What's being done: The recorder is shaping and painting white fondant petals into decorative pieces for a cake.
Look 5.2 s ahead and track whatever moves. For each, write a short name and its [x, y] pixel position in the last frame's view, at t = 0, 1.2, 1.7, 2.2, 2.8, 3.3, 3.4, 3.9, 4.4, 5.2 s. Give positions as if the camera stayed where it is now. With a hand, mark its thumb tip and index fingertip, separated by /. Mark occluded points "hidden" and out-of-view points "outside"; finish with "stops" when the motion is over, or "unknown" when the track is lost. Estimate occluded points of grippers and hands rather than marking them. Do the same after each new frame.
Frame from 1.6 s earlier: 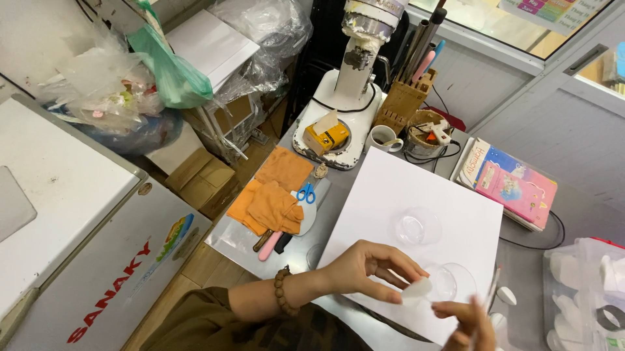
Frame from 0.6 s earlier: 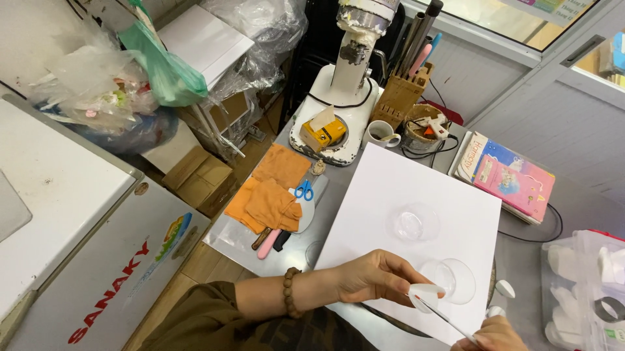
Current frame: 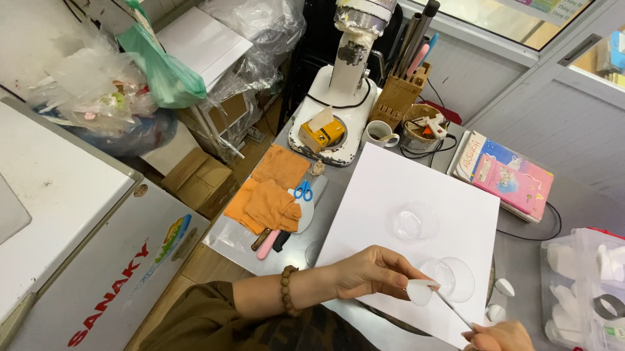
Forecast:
thin white paintbrush: [457, 312] [459, 309] [461, 312] [464, 300] [491, 317] [478, 322] [466, 319] [447, 317] stops
white fondant petal: [420, 292] hidden hidden [444, 296] [454, 301] [442, 305] [430, 300] [416, 288] [418, 284] [417, 279]
white fondant petal: [393, 280] [393, 280] [393, 280] [393, 280] [393, 280] [400, 282] [407, 283] [418, 275] [419, 278] hidden
left hand: [405, 279]/[420, 278] [395, 289]/[442, 253] [395, 293]/[443, 256] [425, 308]/[451, 257] [405, 276]/[395, 260] [403, 275]/[395, 269] [406, 276]/[398, 271] [409, 271]/[408, 267] [411, 276]/[408, 273] [414, 289]/[406, 281]
right hand: [469, 334]/[479, 340] [457, 302]/[452, 294] [462, 303]/[455, 293] [469, 335]/[443, 293] [461, 311]/[461, 311] [449, 317]/[451, 315] [432, 312]/[435, 310] [421, 298]/[421, 299] [420, 294]/[421, 294] [418, 289]/[422, 289]

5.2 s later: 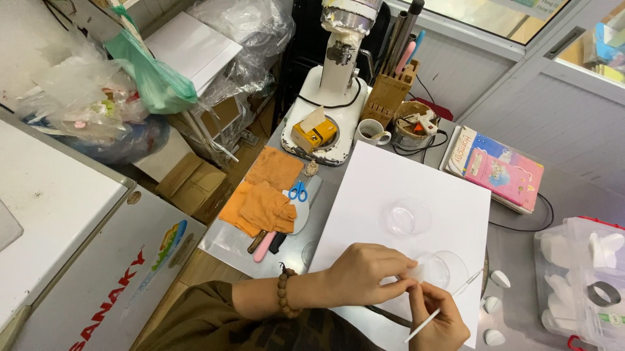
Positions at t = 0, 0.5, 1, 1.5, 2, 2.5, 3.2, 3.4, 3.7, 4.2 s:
thin white paintbrush: [443, 306] [441, 307] [449, 295] [495, 323] [449, 322] [449, 256] stops
white fondant petal: [412, 274] [402, 280] [411, 280] [439, 290] [393, 279] stops
white fondant petal: [359, 287] [359, 287] [359, 287] [359, 287] [368, 247] [364, 244] [374, 246] [385, 246] [388, 247] hidden
white fondant petal: hidden hidden hidden hidden hidden hidden [601, 243] [597, 238] outside [585, 231]
left hand: [409, 284]/[401, 276] [407, 279]/[407, 256] [408, 289]/[405, 261] [379, 288]/[376, 265] [367, 241]/[371, 238] [362, 233]/[366, 228] [371, 237]/[369, 228] [379, 240]/[380, 227] [382, 239]/[384, 227] [445, 249]/[446, 239]
right hand: [414, 284]/[418, 284] [408, 290]/[415, 284] [409, 282]/[418, 286] [458, 297]/[463, 299] [424, 309]/[428, 296] [488, 276]/[485, 258] [590, 254]/[600, 260] [593, 252]/[602, 250] [624, 251]/outside [602, 240]/[611, 237]

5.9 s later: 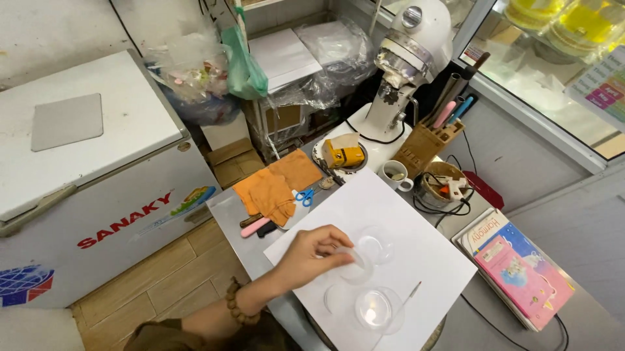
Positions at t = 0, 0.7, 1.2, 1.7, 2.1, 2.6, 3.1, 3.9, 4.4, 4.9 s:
white fondant petal: [355, 261] [317, 262] hidden hidden hidden hidden hidden hidden hidden hidden
white fondant petal: hidden [377, 307] [354, 281] [355, 293] [338, 305] [340, 303] [344, 300] [329, 281] [323, 285] [318, 289]
left hand: [349, 259]/[349, 248] [326, 265]/[325, 247] [332, 270]/[349, 257] [328, 270]/[335, 267] [305, 306]/[313, 287] [313, 300]/[318, 287] [324, 282]/[329, 268] [327, 276]/[331, 259] [303, 281]/[310, 269] [314, 273]/[322, 264]
right hand: [493, 342]/[496, 332] [382, 319]/[394, 321] [361, 296]/[378, 286] [377, 326]/[372, 294] [343, 326]/[350, 310] [346, 332]/[354, 314] [347, 314]/[353, 310] [331, 289]/[333, 287] [312, 291]/[318, 288] [313, 312]/[328, 291]

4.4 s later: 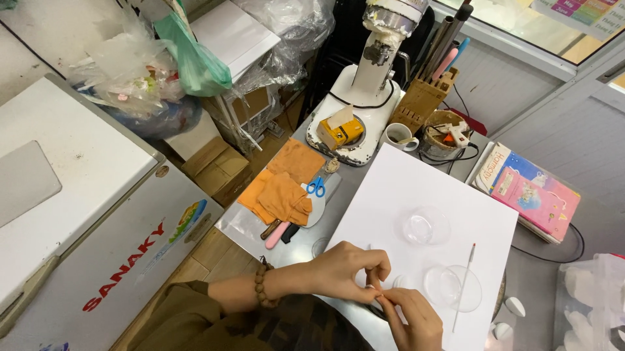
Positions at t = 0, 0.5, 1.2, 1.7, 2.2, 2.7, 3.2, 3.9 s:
white fondant petal: [394, 290] [388, 295] [391, 290] [400, 289] [406, 296] [414, 315] [408, 324] [406, 306]
left hand: [375, 295]/[379, 280] [386, 284]/[389, 270] [391, 285]/[396, 275] [394, 278]/[391, 273] [396, 280]/[412, 277] [390, 334]/[398, 326] [389, 343]/[399, 319] [388, 316]/[401, 292]
right hand: [379, 297]/[385, 292] [385, 316]/[395, 291] [400, 300]/[400, 290] [411, 301]/[414, 295] [422, 306]/[418, 292] [422, 323]/[429, 300] [420, 326]/[441, 316] [446, 327]/[451, 320]

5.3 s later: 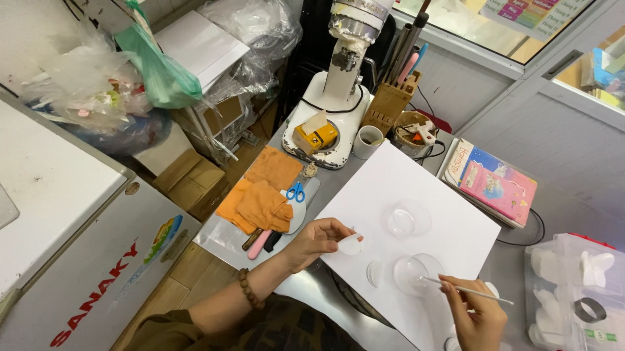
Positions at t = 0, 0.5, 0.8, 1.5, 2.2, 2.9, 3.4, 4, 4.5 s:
thin white paintbrush: [467, 290] [463, 308] [417, 317] [441, 325] [399, 317] [454, 336] [446, 329] [442, 317] [476, 313]
white fondant petal: [375, 273] [375, 273] hidden hidden [380, 300] [400, 319] [402, 311] hidden hidden
white fondant petal: [349, 245] [369, 268] [394, 301] [380, 293] [360, 271] [397, 309] [400, 306] [395, 300] [388, 287]
left hand: [340, 247]/[348, 236] [356, 268]/[366, 253] [378, 297]/[388, 286] [366, 291]/[376, 277] [348, 273]/[353, 258] [376, 319]/[385, 299] [382, 317]/[390, 304] [393, 303]/[404, 296] [383, 286]/[376, 281]
right hand: [445, 281]/[446, 274] [467, 300]/[463, 294] [437, 331]/[436, 315] [429, 332]/[421, 322] [381, 316]/[380, 305] [409, 332]/[406, 322] [409, 323]/[409, 313] [395, 310]/[399, 304] [480, 292]/[463, 300]

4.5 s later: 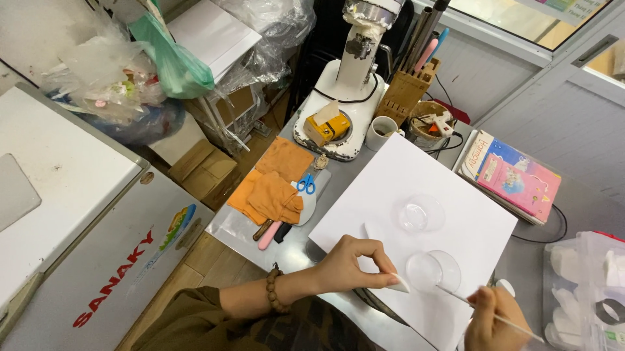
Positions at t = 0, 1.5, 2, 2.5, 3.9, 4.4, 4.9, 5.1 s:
thin white paintbrush: [490, 313] [417, 314] [410, 325] [460, 300] stops
white fondant petal: [398, 284] [395, 279] [393, 276] [389, 276] [383, 272] stops
left hand: [393, 282]/[386, 277] [389, 270]/[402, 264] [387, 269]/[400, 263] [383, 267]/[396, 261] [378, 264]/[390, 257] stops
right hand: [495, 292]/[476, 299] [438, 327]/[435, 311] [440, 321]/[442, 321] [464, 303]/[478, 337] [448, 287]/[478, 323] stops

